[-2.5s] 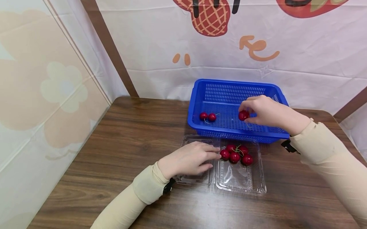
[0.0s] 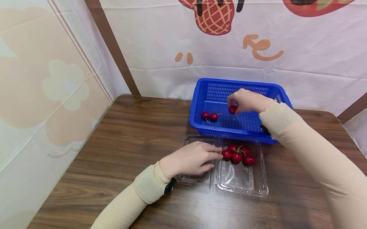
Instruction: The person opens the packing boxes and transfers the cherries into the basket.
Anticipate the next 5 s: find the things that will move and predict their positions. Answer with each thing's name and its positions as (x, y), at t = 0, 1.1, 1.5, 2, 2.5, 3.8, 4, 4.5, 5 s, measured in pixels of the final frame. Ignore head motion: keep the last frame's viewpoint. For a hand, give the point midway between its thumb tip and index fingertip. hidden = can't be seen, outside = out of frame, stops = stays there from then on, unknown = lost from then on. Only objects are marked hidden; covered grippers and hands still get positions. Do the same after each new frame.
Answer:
red cherry: (233, 109) (229, 110) (226, 113) (224, 115) (223, 116) stops
right hand: (224, 111) (221, 111) (219, 114) (217, 115) (217, 116) stops

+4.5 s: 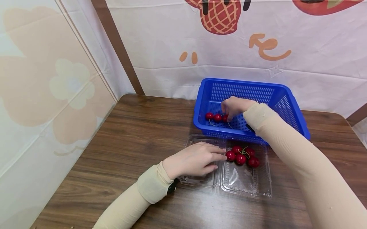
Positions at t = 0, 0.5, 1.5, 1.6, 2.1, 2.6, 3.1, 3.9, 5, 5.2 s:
right hand: (218, 117) (218, 117) (225, 111) (226, 110) (233, 110) (241, 112) (250, 117) (257, 132) (249, 153) (247, 156)

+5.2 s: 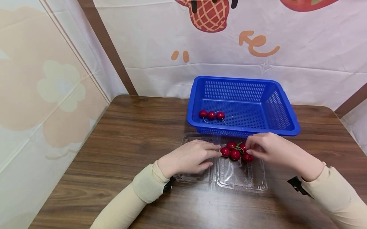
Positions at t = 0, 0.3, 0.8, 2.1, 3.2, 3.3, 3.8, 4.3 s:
red cherry: (248, 157) (248, 157) (248, 157) (246, 159) (242, 161) (242, 161) (242, 160) (244, 157)
right hand: (239, 151) (239, 155) (238, 155) (235, 161) (230, 161) (230, 161) (232, 161) (234, 159)

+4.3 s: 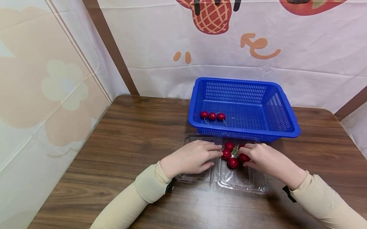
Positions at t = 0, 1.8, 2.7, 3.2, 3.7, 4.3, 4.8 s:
red cherry: (244, 157) (246, 151) (248, 140) (250, 132) (252, 124) (251, 118) (250, 112)
right hand: (234, 160) (237, 154) (236, 143) (238, 135) (240, 128) (240, 122) (238, 117)

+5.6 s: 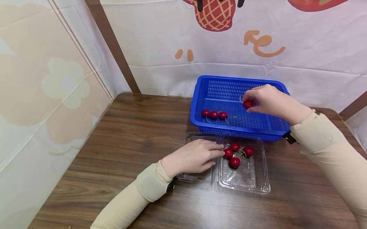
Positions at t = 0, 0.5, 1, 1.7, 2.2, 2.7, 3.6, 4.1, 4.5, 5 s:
red cherry: (248, 104) (246, 100) (241, 98) (237, 100) (236, 102) (234, 106) (232, 113) (232, 114) stops
right hand: (237, 108) (235, 104) (231, 102) (227, 103) (227, 105) (226, 109) (224, 115) stops

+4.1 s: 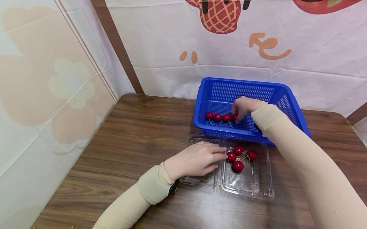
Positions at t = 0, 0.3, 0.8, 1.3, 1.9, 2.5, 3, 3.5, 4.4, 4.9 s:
right hand: (227, 119) (227, 119) (228, 119) (228, 118) (233, 112) (239, 110) (244, 113) (248, 121) (251, 140) (243, 152)

